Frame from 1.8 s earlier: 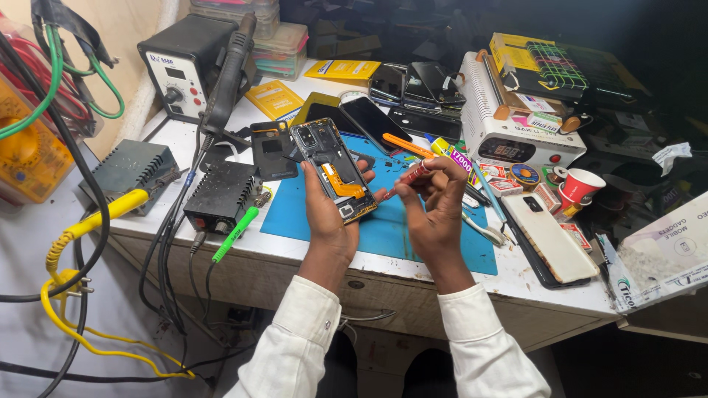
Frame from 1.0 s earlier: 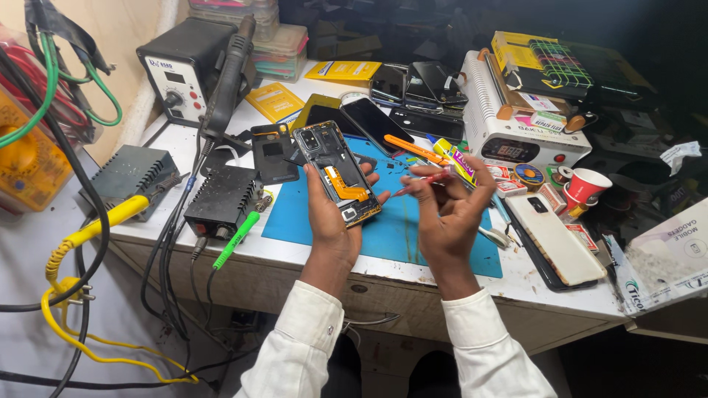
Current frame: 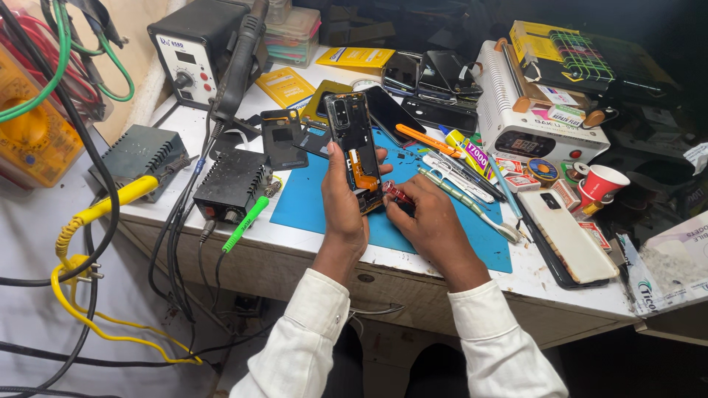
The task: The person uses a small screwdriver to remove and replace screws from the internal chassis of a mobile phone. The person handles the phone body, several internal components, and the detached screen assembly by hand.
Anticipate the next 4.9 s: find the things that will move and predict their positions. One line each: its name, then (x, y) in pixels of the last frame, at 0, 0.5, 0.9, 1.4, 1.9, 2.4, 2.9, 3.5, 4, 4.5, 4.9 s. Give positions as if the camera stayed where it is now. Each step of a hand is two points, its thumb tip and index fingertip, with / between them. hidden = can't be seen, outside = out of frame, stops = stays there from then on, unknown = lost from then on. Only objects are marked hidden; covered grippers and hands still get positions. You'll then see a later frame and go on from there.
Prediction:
opened black phone with orange flex cable: (355, 153) (361, 155) (359, 155) (353, 154) (356, 157) (354, 153) (335, 157) (344, 155) (347, 154) (352, 158) (349, 161)
small red screwdriver: (398, 197) (398, 197) (401, 193) (403, 199) (397, 200) (398, 194) (391, 132) (382, 200) (371, 200) (424, 160) (417, 180)
left hand: (327, 147)/(372, 143) (332, 148)/(378, 147) (333, 149)/(375, 150) (326, 147)/(369, 144) (327, 148)/(371, 148) (331, 148)/(371, 149) (306, 152)/(346, 140) (316, 150)/(360, 146) (319, 151)/(362, 148) (321, 152)/(365, 145) (316, 152)/(360, 142)
right hand: (386, 204)/(389, 193) (389, 209)/(395, 198) (392, 203)/(397, 193) (387, 204)/(392, 199) (387, 212)/(393, 202) (389, 206)/(398, 197) (381, 140)/(385, 134) (371, 210)/(375, 198) (369, 218)/(375, 202) (424, 167)/(404, 159) (407, 177)/(447, 163)

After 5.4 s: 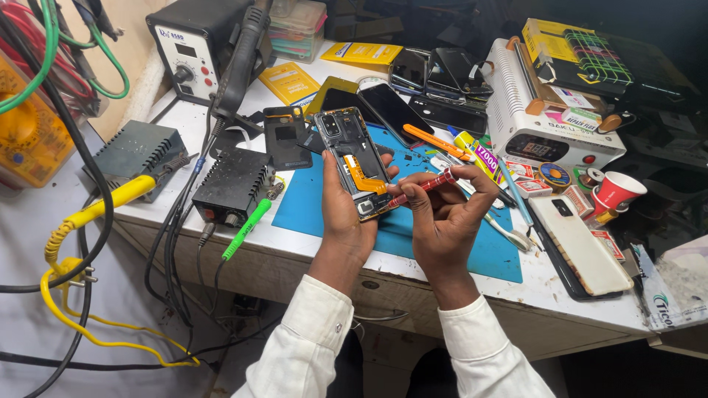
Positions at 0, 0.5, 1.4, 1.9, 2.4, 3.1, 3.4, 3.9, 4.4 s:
small red screwdriver: (420, 189) (408, 194) (413, 185) (403, 211) (400, 209) (386, 207) (401, 203) (394, 208) (387, 207)
left hand: (323, 155)/(368, 144) (323, 154)/(369, 144) (322, 156)/(368, 147) (327, 150)/(372, 147) (341, 148)/(379, 148) (338, 150)/(377, 151) stops
right hand: (410, 187)/(449, 170) (400, 199)/(433, 180) (401, 185)/(432, 163) (385, 216)/(387, 208) (383, 217)/(385, 208) (376, 223)/(386, 210) (388, 213)/(392, 204) (383, 217)/(383, 204) (376, 223)/(383, 206)

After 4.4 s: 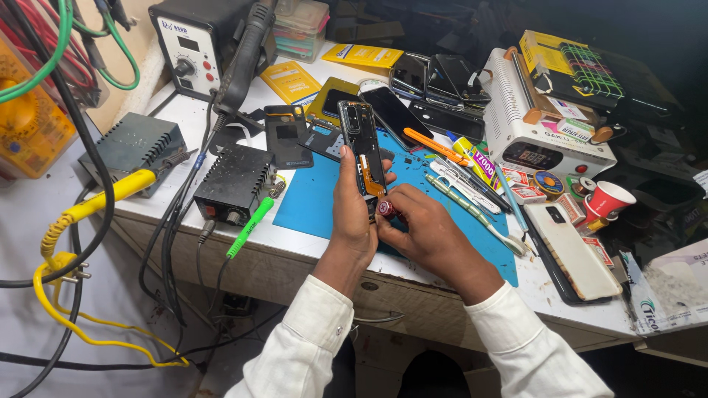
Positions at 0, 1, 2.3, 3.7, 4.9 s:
opened black phone with orange flex cable: (362, 157) (362, 160) (359, 160) (357, 166) (387, 168)
small red screwdriver: (388, 210) (384, 209) (388, 209) (406, 182) (428, 188)
left hand: (339, 153)/(379, 155) (338, 154)/(378, 157) (333, 154)/(375, 156) (328, 155)/(369, 155) (357, 154)/(398, 162)
right hand: (377, 226)/(384, 209) (380, 228)/(386, 210) (380, 223)/(386, 211) (400, 203)/(404, 188) (454, 170)/(446, 159)

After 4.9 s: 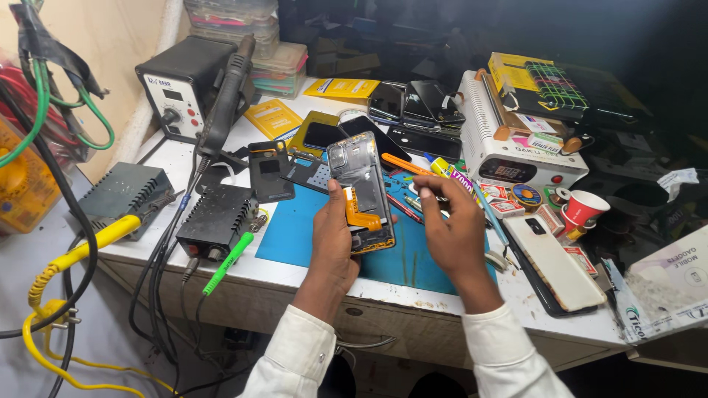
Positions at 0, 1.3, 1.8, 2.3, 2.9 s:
opened black phone with orange flex cable: (362, 192) (394, 220) (403, 182) (388, 196) (353, 214)
left hand: (331, 182)/(373, 186) (381, 226)/(389, 187) (344, 186)/(384, 181) (381, 205)/(388, 197) (370, 190)/(377, 202)
right hand: (426, 189)/(418, 179) (420, 215)/(411, 173) (410, 215)/(423, 204) (427, 254)/(432, 231) (390, 275)/(391, 252)

